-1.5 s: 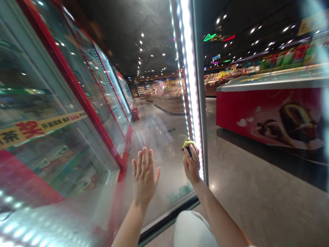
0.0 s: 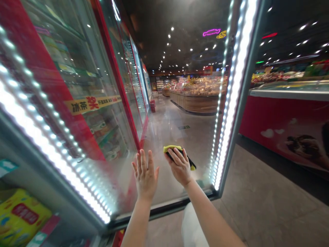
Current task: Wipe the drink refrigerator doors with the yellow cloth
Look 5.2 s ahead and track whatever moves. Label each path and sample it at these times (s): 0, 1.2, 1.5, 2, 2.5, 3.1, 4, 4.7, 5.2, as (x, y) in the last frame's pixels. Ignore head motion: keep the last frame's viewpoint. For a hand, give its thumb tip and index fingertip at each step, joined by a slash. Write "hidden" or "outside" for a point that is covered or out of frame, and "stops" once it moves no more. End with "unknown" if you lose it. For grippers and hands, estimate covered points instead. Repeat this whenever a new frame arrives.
yellow and black cleaning cloth: (178, 155) (154, 160) (135, 168) (128, 176) (114, 178) (106, 169) (114, 184) (125, 195) (135, 188)
left hand: (156, 166)/(150, 153) (121, 192)/(113, 174) (118, 194)/(114, 174) (106, 198)/(93, 181) (94, 204)/(81, 188) (89, 208)/(78, 191) (91, 217)/(75, 207) (105, 214)/(89, 207) (116, 208)/(102, 201)
right hand: (173, 159)/(165, 153) (149, 167)/(139, 159) (129, 175)/(116, 169) (121, 183)/(103, 182) (102, 186)/(82, 184) (90, 183)/(70, 185) (98, 199)/(83, 200) (118, 199)/(101, 198) (130, 191)/(117, 186)

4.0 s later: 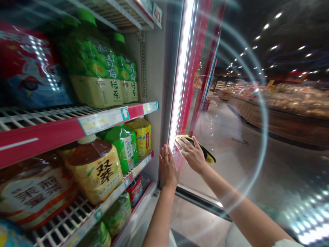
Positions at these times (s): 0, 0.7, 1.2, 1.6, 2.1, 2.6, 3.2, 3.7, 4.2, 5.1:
yellow and black cleaning cloth: (195, 148) (203, 162) (212, 161) (226, 165) (238, 163) (253, 164) (290, 171) (295, 173) (292, 172) (294, 180)
left hand: (170, 160)/(168, 146) (178, 165)/(175, 152) (187, 167)/(184, 154) (202, 169)/(199, 154) (213, 171)/(213, 152) (225, 172)/(234, 155) (240, 176)/(253, 161) (248, 175)/(260, 164) (254, 175)/(265, 164) (249, 176)/(262, 167)
right hand: (181, 151)/(172, 145) (193, 161)/(185, 152) (204, 161)/(199, 150) (218, 167)/(214, 155) (232, 167)/(231, 156) (246, 169)/(245, 158) (276, 174)/(282, 163) (283, 175)/(297, 165) (292, 174)/(295, 164) (289, 180)/(299, 173)

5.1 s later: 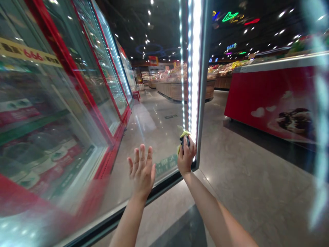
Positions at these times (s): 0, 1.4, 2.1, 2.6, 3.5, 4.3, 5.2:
yellow and black cleaning cloth: (184, 141) (182, 141) (146, 163) (132, 173) (111, 181) (79, 195) (16, 225)
left hand: (154, 164)/(151, 150) (151, 168)/(152, 152) (109, 203)/(109, 180) (92, 209)/(91, 190) (95, 213)/(80, 195) (64, 238)/(33, 230) outside
right hand: (183, 143)/(184, 132) (176, 151)/(179, 138) (145, 168)/(133, 161) (130, 184)/(111, 184) (112, 192)/(95, 184) (80, 209)/(53, 203) outside

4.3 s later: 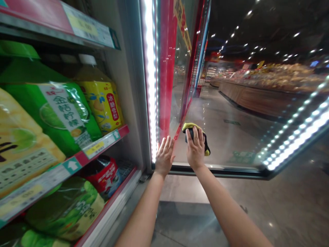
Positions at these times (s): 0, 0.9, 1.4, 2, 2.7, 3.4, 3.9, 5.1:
yellow and black cleaning cloth: (196, 136) (175, 132) (177, 145) (209, 155) (224, 140) (240, 158) (255, 156) (265, 164)
left hand: (173, 154)/(173, 139) (151, 156)/(154, 144) (153, 155)/(156, 143) (188, 159)/(184, 143) (190, 155)/(197, 143) (220, 156)/(230, 145) (229, 155)/(241, 144) (235, 164)/(251, 154)
right hand: (191, 144)/(187, 132) (164, 139)/(157, 129) (164, 154)/(156, 146) (199, 158)/(191, 150) (213, 151)/(212, 137) (233, 162)/(229, 150) (249, 162)/(248, 149) (261, 165)/(281, 163)

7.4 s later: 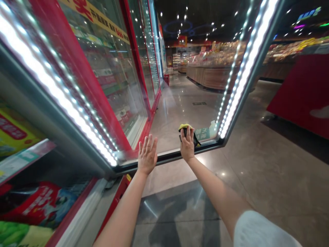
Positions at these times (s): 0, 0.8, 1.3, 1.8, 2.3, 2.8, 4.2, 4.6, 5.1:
yellow and black cleaning cloth: (188, 134) (176, 145) (168, 147) (160, 149) (141, 151) (136, 155) (177, 150) (203, 144) (215, 142)
left hand: (155, 153)/(156, 139) (142, 155)/(141, 142) (134, 158)/(136, 144) (131, 160)/(138, 143) (108, 175)/(111, 157) (106, 177)/(108, 159) (155, 157)/(160, 144) (163, 157)/(172, 146) (177, 152)/(187, 142)
right hand: (183, 141)/(180, 130) (171, 152)/(161, 148) (163, 155)/(152, 151) (155, 157)/(143, 153) (135, 159)/(123, 154) (127, 165)/(116, 160) (168, 159)/(159, 158) (197, 152)/(188, 149) (211, 148)/(202, 146)

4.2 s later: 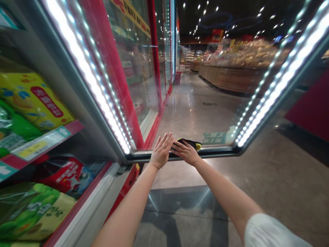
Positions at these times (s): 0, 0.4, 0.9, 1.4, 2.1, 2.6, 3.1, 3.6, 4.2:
yellow and black cleaning cloth: (187, 145) (214, 143) (226, 143) (230, 141) (210, 148) (237, 149) (245, 150) (242, 143) (258, 125)
left hand: (166, 149)/(173, 137) (174, 150)/(184, 140) (188, 147)/(199, 138) (192, 145)/(203, 136) (193, 145)/(204, 135) (199, 146)/(212, 138) (205, 145)/(219, 136) (209, 144)/(224, 135) (213, 141)/(226, 131)
right hand: (177, 153)/(168, 150) (206, 150)/(198, 146) (221, 148)/(212, 145) (223, 145)/(215, 142) (203, 154)/(196, 149) (236, 153)/(226, 147) (238, 150)/(229, 143) (238, 143)/(232, 137) (256, 134)/(254, 123)

